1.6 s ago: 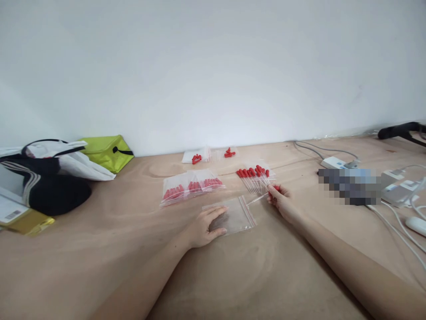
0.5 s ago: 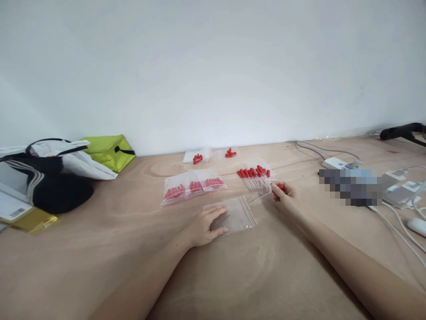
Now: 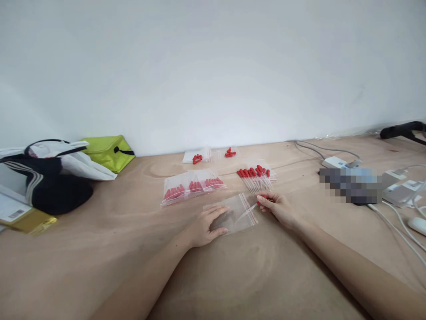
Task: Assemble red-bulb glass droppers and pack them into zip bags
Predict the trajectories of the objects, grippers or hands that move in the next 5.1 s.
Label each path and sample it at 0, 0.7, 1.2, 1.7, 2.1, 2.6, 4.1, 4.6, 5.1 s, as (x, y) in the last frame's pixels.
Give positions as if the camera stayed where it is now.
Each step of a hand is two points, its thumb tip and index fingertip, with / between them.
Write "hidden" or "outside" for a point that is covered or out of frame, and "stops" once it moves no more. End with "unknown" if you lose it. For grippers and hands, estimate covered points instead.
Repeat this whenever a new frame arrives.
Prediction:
red-bulb glass dropper: (254, 207) (236, 216) stops
red-bulb glass dropper: hidden hidden hidden (270, 178) (270, 177) (282, 175) (235, 211) stops
red-bulb glass dropper: hidden hidden hidden hidden hidden hidden (265, 177) (264, 171) (277, 181)
left hand: (226, 230)/(230, 209) (225, 228)/(231, 209) (222, 223)/(226, 215) stops
right hand: (258, 198)/(256, 198) (246, 214)/(248, 210) (249, 212)/(247, 217) (272, 170)/(272, 172) (266, 172)/(268, 172) (283, 166)/(284, 167) (261, 181)/(263, 183) (259, 169)/(263, 166) (279, 175)/(282, 176)

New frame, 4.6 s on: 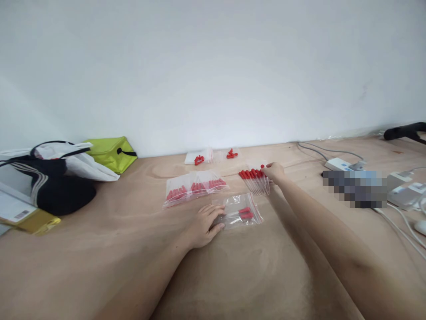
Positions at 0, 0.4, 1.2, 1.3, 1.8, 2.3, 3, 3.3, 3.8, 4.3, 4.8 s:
red-bulb glass dropper: (266, 172) (279, 183) (241, 207) (239, 209) (238, 209) (238, 209) hidden hidden hidden hidden hidden
red-bulb glass dropper: hidden (267, 180) (267, 180) (267, 180) (269, 177) (273, 187) (246, 203) (241, 206) (237, 207) stops
red-bulb glass dropper: hidden hidden hidden hidden hidden (264, 179) (264, 179) (264, 179) (264, 179) (267, 174) (265, 190)
right hand: (261, 170)/(265, 168) (282, 176)/(285, 177) (248, 206)/(246, 206) (248, 206)/(246, 211) (267, 179)/(267, 172) (273, 184)/(281, 173) (251, 200)/(253, 199) (247, 200)/(246, 206) (263, 181)/(266, 179) (267, 178)/(268, 172) (264, 187)/(271, 180)

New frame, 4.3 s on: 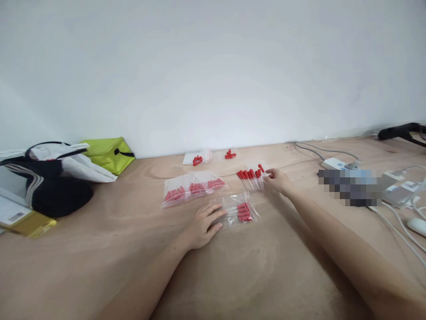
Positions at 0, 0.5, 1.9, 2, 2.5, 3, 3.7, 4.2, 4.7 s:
clear zip bag: (235, 211) (235, 210) (234, 210) (235, 210) (245, 204) (242, 179) (229, 186) stops
red-bulb glass dropper: (264, 174) (262, 190) (235, 205) (234, 205) hidden hidden hidden hidden hidden
right hand: (265, 178)/(265, 173) (261, 187)/(269, 180) (244, 203)/(246, 196) (246, 202)/(246, 191) (256, 193)/(257, 200) (251, 174)/(253, 180) (256, 184)/(258, 186) (269, 174)/(273, 177) (273, 164)/(276, 166)

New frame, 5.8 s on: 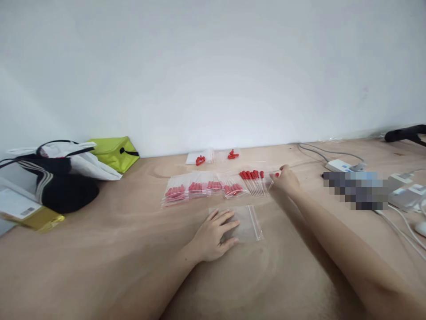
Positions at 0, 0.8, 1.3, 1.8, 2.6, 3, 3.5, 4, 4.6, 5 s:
red-bulb glass dropper: (274, 181) (270, 197) (263, 202) (277, 197) (276, 196) (270, 200) (250, 217) (246, 219) (244, 222) (244, 222)
left hand: (236, 241)/(240, 223) (236, 237)/(239, 220) (235, 237)/(237, 208) (235, 236)/(237, 209) (236, 236)/(237, 209) (235, 236)/(237, 209) (235, 234)/(236, 209) (229, 231)/(231, 213) (227, 232)/(228, 227) (227, 234)/(228, 226)
right hand: (271, 176)/(277, 172) (274, 188)/(275, 185) (267, 197)/(269, 195) (283, 190)/(285, 187) (280, 190)/(283, 188) (275, 193)/(277, 192) (257, 220)/(260, 215) (256, 218)/(258, 216) (263, 184)/(265, 185) (268, 177)/(270, 168)

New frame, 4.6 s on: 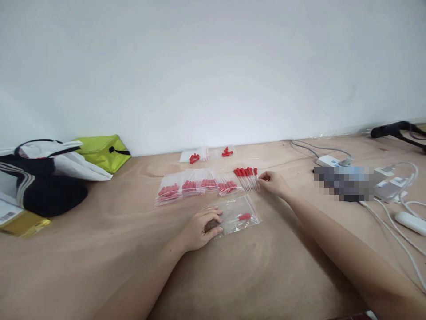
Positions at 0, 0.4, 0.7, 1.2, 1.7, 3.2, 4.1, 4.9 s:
red-bulb glass dropper: (257, 178) (265, 174) (271, 190) (259, 198) (248, 205) (235, 213) hidden hidden
red-bulb glass dropper: hidden hidden (254, 178) (254, 178) (254, 178) (265, 189) (238, 210) (234, 212)
left hand: (221, 230)/(222, 225) (222, 231)/(222, 224) (222, 231)/(223, 222) (222, 231)/(225, 217) (222, 230)/(225, 214) (222, 231)/(224, 219) (221, 230)/(224, 214) (222, 231)/(225, 219)
right hand: (257, 181)/(259, 182) (261, 174)/(264, 166) (270, 185)/(277, 173) (259, 194)/(264, 188) (251, 206)/(253, 202) (263, 187)/(269, 176) (245, 204)/(247, 210) unknown

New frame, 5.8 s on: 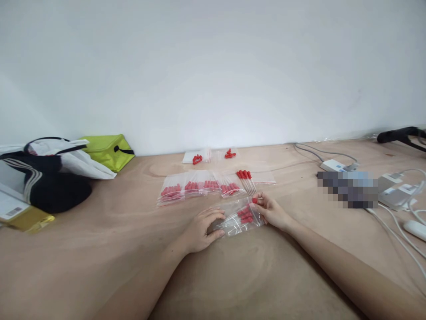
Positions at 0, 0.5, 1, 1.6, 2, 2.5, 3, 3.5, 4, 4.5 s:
clear zip bag: (238, 217) (240, 217) (240, 217) (240, 217) (238, 216) (237, 216) (237, 216) (239, 216) (233, 177) (217, 183)
red-bulb glass dropper: (248, 205) (236, 212) (236, 212) (236, 212) hidden hidden hidden hidden hidden hidden
red-bulb glass dropper: (252, 181) (252, 181) (253, 180) (268, 193) (257, 197) (247, 201) (240, 206) hidden hidden hidden
left hand: (223, 233)/(226, 220) (223, 233)/(230, 221) (223, 233)/(229, 220) (224, 233)/(229, 217) (223, 232)/(227, 211) (223, 232)/(228, 210) (224, 232)/(228, 210) (223, 232)/(227, 211) (201, 200)/(201, 195) (207, 206)/(206, 198)
right hand: (250, 203)/(254, 201) (254, 191)/(255, 194) (255, 181)/(255, 175) (263, 192)/(274, 179) (262, 193)/(263, 189) (252, 197)/(250, 198) (244, 200)/(244, 208) (245, 202)/(254, 207) (245, 169)/(246, 172) (237, 185)/(242, 190)

